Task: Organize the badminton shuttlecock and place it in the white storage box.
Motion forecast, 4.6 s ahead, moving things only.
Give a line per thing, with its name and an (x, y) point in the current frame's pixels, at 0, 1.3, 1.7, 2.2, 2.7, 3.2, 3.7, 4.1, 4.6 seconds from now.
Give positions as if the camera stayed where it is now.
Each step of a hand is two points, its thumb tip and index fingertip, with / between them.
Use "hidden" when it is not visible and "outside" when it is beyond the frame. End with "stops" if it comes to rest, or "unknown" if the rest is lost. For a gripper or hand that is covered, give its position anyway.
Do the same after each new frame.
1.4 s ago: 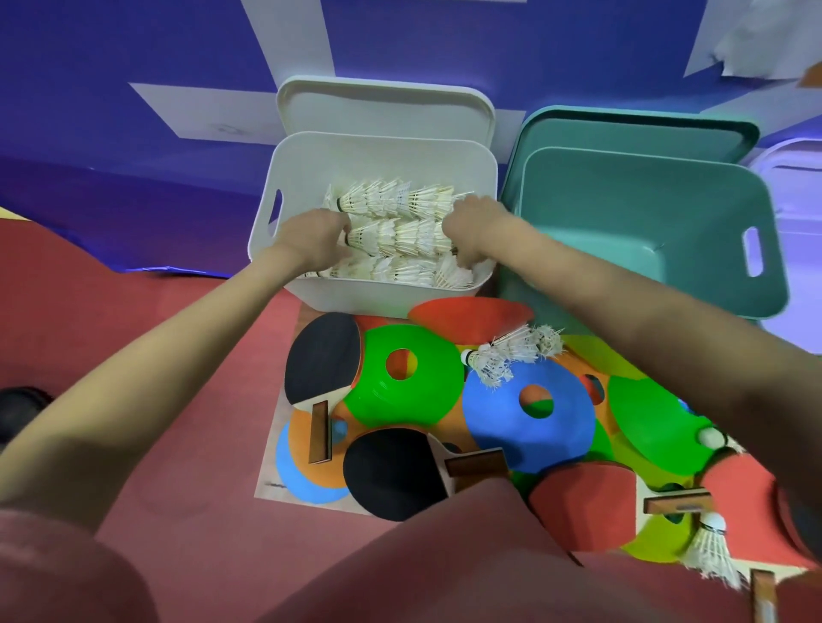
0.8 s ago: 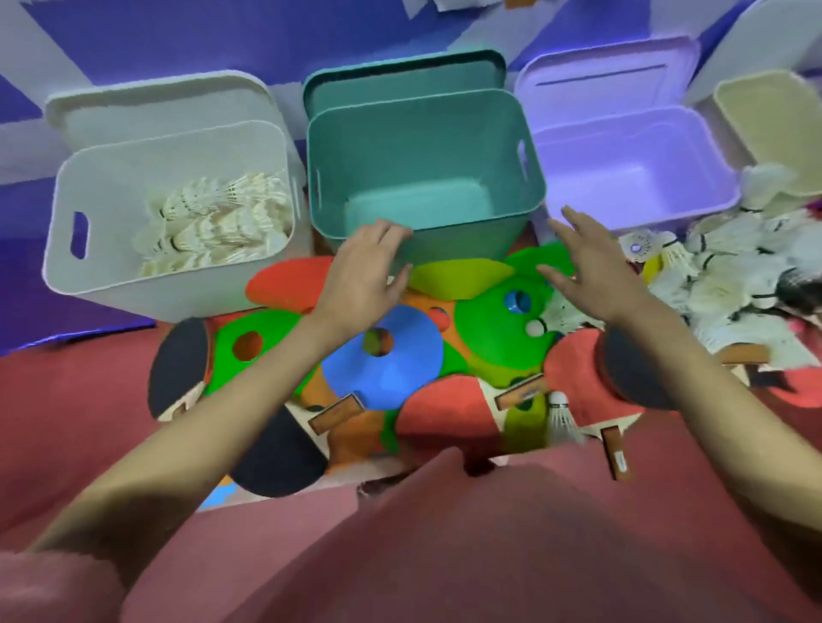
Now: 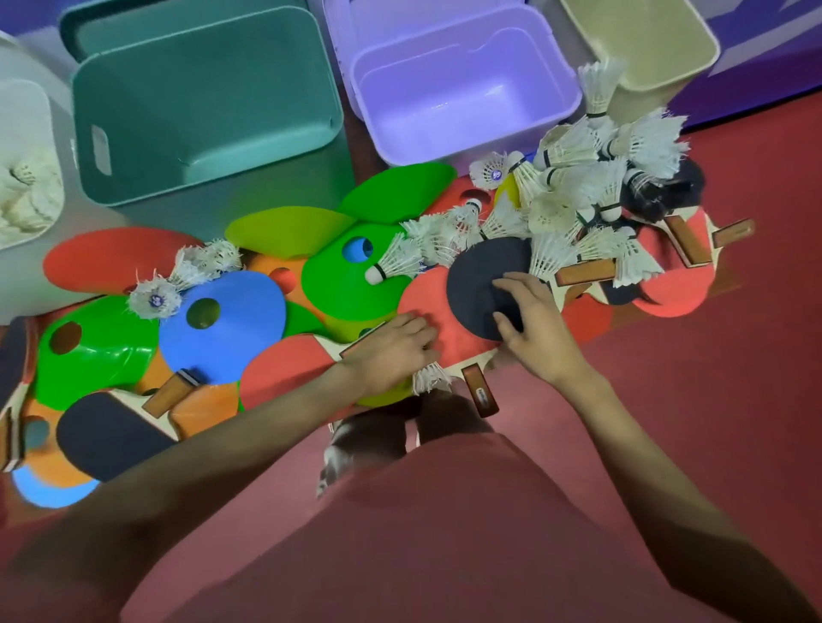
long stack of white shuttlecocks: hidden (365, 272) (432, 269) (453, 264) (436, 270) (448, 253) (448, 244) (435, 242) (461, 238)
white shuttlecock: hidden (549, 259) (549, 259) (545, 266) (530, 236) hidden hidden hidden hidden
white shuttlecock: hidden (554, 215) (554, 215) (554, 215) (554, 215) (554, 215) (550, 215) (544, 179) (488, 218)
left hand: (402, 364)/(419, 363) (359, 303)/(344, 275) (430, 301)/(418, 261) (456, 298)/(442, 247) (435, 299)/(424, 253) (446, 288)/(432, 242) (446, 282)/(428, 238) (418, 279)/(409, 234) (458, 275)/(441, 225)
right hand: (499, 314)/(497, 281) (389, 269)/(384, 237) (457, 268)/(452, 245) (533, 244)/(535, 213) (545, 241)/(552, 239) (496, 247)/(488, 239) (565, 206)/(565, 185) (578, 159)/(576, 161) (498, 207)/(501, 207)

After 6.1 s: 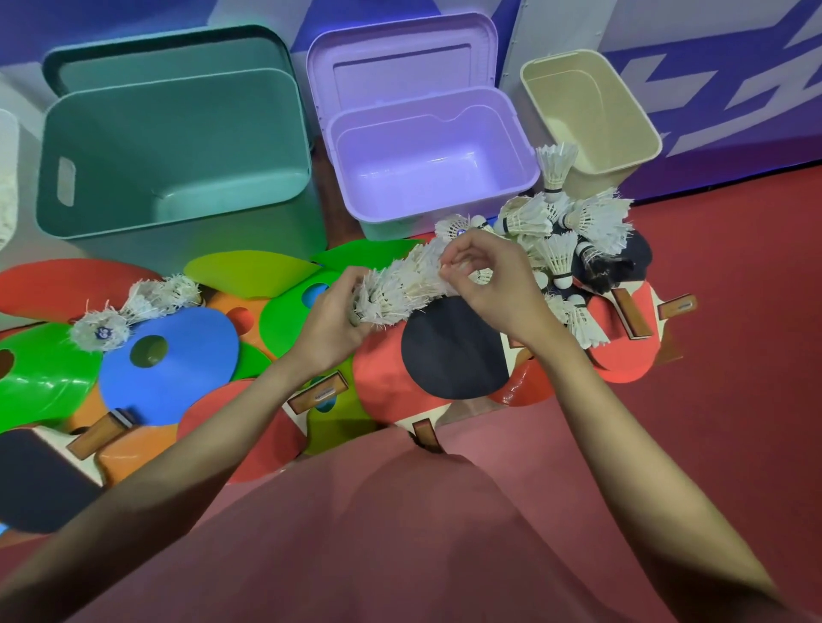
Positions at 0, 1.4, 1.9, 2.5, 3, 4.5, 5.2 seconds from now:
long stack of white shuttlecocks: (401, 285) (418, 263) (418, 269) (436, 262) (414, 259) (421, 240) (437, 240)
left hand: (379, 326)/(374, 284) (404, 316)/(383, 274) (397, 320)/(380, 277) (406, 322)/(387, 280) (386, 319)/(367, 275) (372, 308)/(357, 267) (383, 307)/(372, 263)
right hand: (442, 271)/(445, 263) (528, 222)/(530, 200) (550, 209)/(540, 211) (515, 222)/(516, 209) (535, 206)/(538, 204) (498, 191)/(491, 212) (574, 230)/(581, 231)

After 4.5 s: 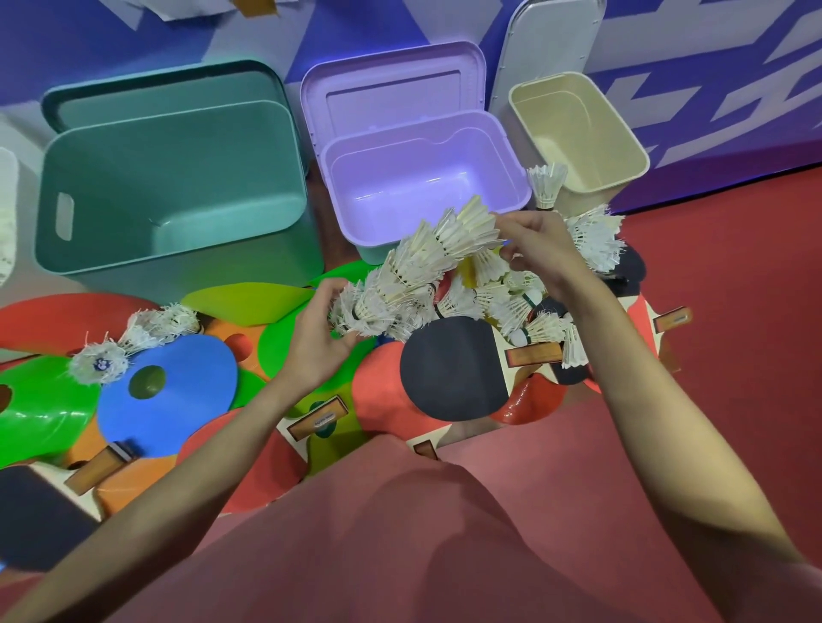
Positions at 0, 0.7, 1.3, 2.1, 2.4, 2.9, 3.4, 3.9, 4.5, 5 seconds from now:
long stack of white shuttlecocks: (416, 266) (431, 265) (430, 254) (26, 238) outside outside outside outside stops
left hand: (369, 333)/(354, 294) (381, 331)/(369, 290) (361, 335)/(344, 295) outside outside outside outside outside (82, 367)/(100, 345) (256, 357)/(267, 328)
right hand: (490, 216)/(484, 235) (567, 248)/(574, 249) (531, 224)/(527, 223) (112, 181)/(83, 175) outside outside outside (98, 291)/(85, 281) (224, 371)/(227, 353) (380, 328)/(404, 320)

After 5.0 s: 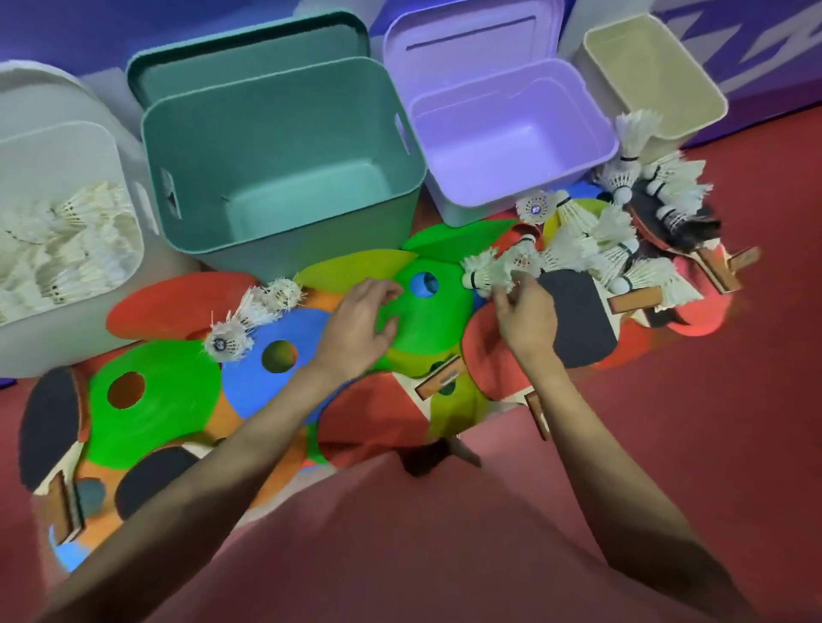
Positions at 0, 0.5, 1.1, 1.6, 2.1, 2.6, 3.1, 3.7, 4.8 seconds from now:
stack of frayed white shuttlecocks: hidden (469, 306) (468, 287) (499, 277) (473, 266) (463, 258) (506, 253) (516, 255) (480, 265)
white shuttlecock with blue label: (536, 206) (536, 206) (536, 206) (536, 206) (536, 206) (534, 206) (523, 229) hidden hidden
white shuttlecock: hidden (657, 274) (657, 274) (657, 274) (657, 274) (657, 274) (657, 274) hidden (591, 186)
left hand: (391, 321)/(397, 292) (467, 331)/(451, 290) (466, 314)/(448, 299) (494, 311)/(475, 287) (481, 293)/(456, 267) (470, 287)/(446, 260) (494, 286)/(476, 258) (523, 287)/(492, 260) (481, 297)/(456, 266)
right hand: (498, 284)/(515, 276) (487, 314)/(488, 316) (573, 256)/(573, 245) (531, 279)/(524, 281) (570, 211)/(557, 197) (557, 216)/(566, 216) (554, 247)/(545, 242) (637, 251)/(607, 241) (551, 217)/(556, 204)

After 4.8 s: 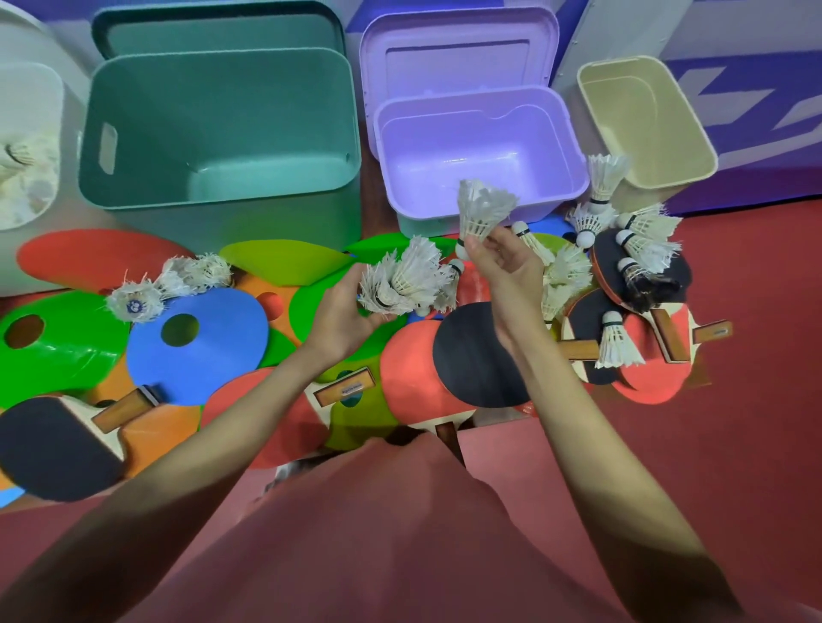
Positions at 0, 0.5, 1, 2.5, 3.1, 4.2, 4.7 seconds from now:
stack of frayed white shuttlecocks: (402, 280) (428, 269) (448, 273) (357, 267) (350, 280) (351, 273) (341, 274)
white shuttlecock: (480, 212) (466, 241) hidden hidden hidden hidden hidden
left hand: (397, 313)/(378, 276) (411, 311)/(394, 275) (440, 310)/(417, 277) (348, 320)/(327, 284) (334, 331)/(317, 291) (331, 319)/(314, 277) (320, 321)/(302, 279)
right hand: (465, 242)/(470, 229) (466, 280)/(476, 245) (557, 301)/(559, 303) (434, 306)/(443, 276) (456, 224)/(438, 215) (414, 211)/(390, 213) (427, 276)/(426, 230)

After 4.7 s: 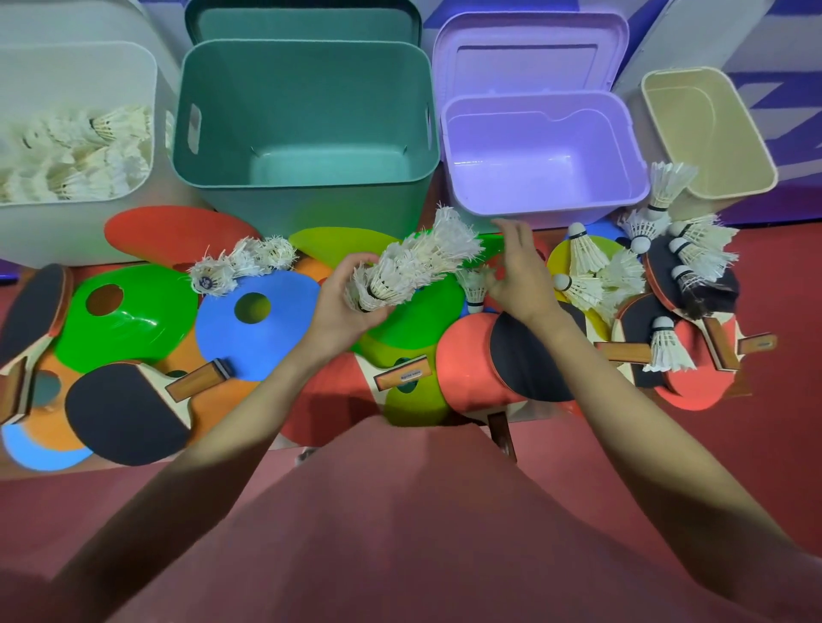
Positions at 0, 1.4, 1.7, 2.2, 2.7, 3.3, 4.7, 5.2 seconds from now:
stack of frayed white shuttlecocks: (414, 263) (370, 272) (358, 274) (286, 292) (130, 249) (71, 250) (85, 236) (55, 231)
green disc cone: (488, 245) (481, 226) (511, 241) (485, 234) stops
white shuttlecock: (475, 288) (484, 277) (460, 213) (322, 249) hidden hidden hidden hidden
left hand: (390, 308)/(377, 266) (344, 314)/(332, 272) (331, 318)/(319, 276) (282, 352)/(257, 296) (152, 315)/(128, 276) (67, 309)/(54, 270) (77, 299)/(57, 250) (31, 298)/(9, 253)
right hand: (491, 270)/(493, 226) (499, 287)/(505, 296) (482, 230)/(478, 230) (339, 267)/(338, 263) (183, 191)/(168, 178) (278, 268)/(272, 256) (158, 199)/(146, 195) (187, 215)/(184, 217)

